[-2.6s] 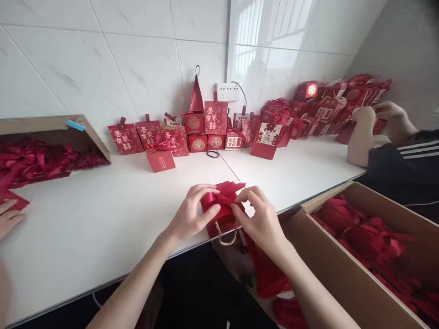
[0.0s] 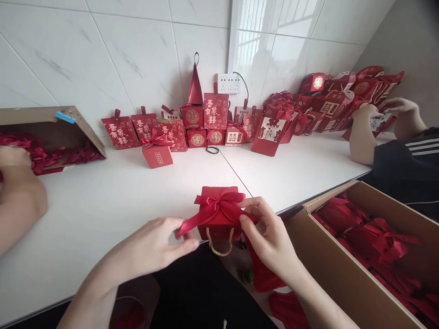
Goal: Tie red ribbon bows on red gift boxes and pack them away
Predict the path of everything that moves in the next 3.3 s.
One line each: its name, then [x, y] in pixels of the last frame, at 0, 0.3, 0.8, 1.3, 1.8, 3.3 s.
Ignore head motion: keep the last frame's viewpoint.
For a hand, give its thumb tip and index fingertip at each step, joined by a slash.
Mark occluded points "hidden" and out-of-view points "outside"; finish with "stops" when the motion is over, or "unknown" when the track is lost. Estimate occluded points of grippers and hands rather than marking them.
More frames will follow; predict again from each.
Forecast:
red gift box with gold rope handle and ribbon bow: [220, 213] [219, 213] [221, 213] [220, 211] [218, 212] [248, 218]
left hand: [193, 232]/[185, 230] [217, 196]/[217, 195] [223, 202]/[224, 205] [220, 199]/[221, 193] [204, 192]/[196, 209] [256, 264]/[266, 270]
right hand: [243, 216]/[239, 212] [242, 223]/[230, 223] [243, 241]/[229, 246] [236, 202]/[247, 220] [234, 202]/[247, 220] [249, 256]/[294, 190]

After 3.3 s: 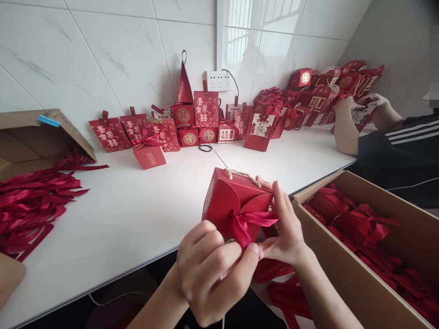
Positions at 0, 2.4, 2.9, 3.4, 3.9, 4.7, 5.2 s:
small red gift box with double-happiness panel and ribbon bow: [149, 154] [149, 154] [149, 154] [149, 154] [137, 164] stops
triangular red gift box with white wedding-couple panel: [260, 130] [260, 130] [260, 130] [260, 130] [260, 130] [260, 130] [239, 133]

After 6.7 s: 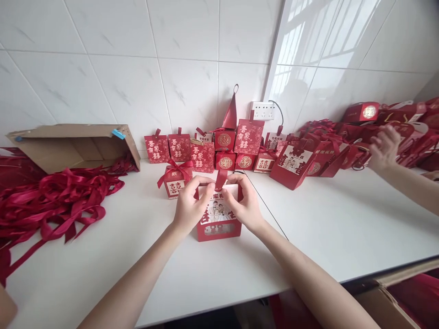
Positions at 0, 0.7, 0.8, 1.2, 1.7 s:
left hand: [213, 184]/[214, 186] [213, 188]/[219, 191] [213, 188]/[221, 189] [215, 187]/[212, 175] [210, 191]/[206, 178]
right hand: [225, 190]/[226, 184] [223, 189]/[226, 192] [223, 189]/[225, 191] [223, 188]/[225, 191] [230, 183]/[231, 185]

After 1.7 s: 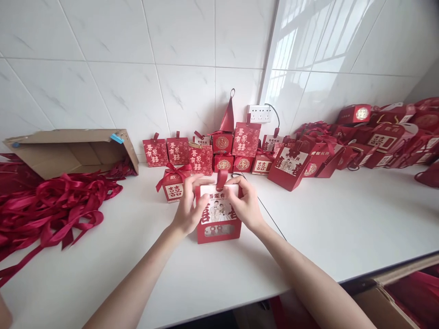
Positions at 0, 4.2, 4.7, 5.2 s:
left hand: [208, 194]/[204, 180] [313, 272]/[323, 273] [317, 274]/[330, 281] [154, 174]/[148, 167]

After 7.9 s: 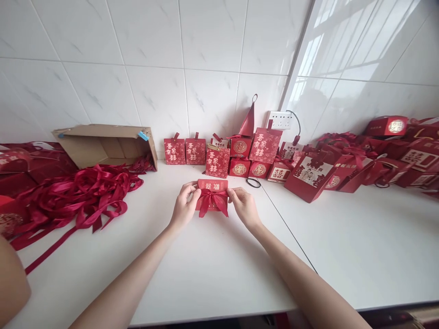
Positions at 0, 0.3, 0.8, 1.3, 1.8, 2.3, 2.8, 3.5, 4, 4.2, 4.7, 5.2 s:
left hand: [199, 189]/[196, 198] [200, 191]/[196, 194] [208, 196]/[198, 184] [207, 195]/[198, 182] [208, 197]/[209, 199] [207, 196]/[208, 197] [207, 195]/[207, 197] [206, 195]/[206, 196] [202, 191]/[197, 194] [199, 189]/[194, 195] [200, 188]/[194, 194] [205, 189]/[199, 195]
right hand: [228, 188]/[229, 204] [228, 187]/[229, 201] [237, 182]/[230, 197] [197, 221]/[205, 235] [194, 228]/[204, 242] [191, 237]/[200, 252] [223, 193]/[229, 206] [217, 206]/[228, 210] [221, 192]/[228, 201] [221, 192]/[228, 200] [226, 188]/[229, 198] [224, 203]/[229, 185]

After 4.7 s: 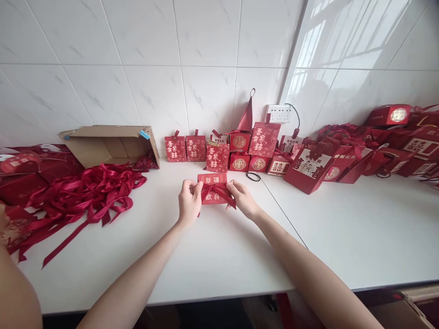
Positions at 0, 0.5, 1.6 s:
left hand: [200, 182]/[195, 189] [205, 183]/[200, 189] [218, 200]/[218, 205]
right hand: [225, 181]/[229, 191] [224, 195]/[228, 179] [214, 205]/[234, 165]

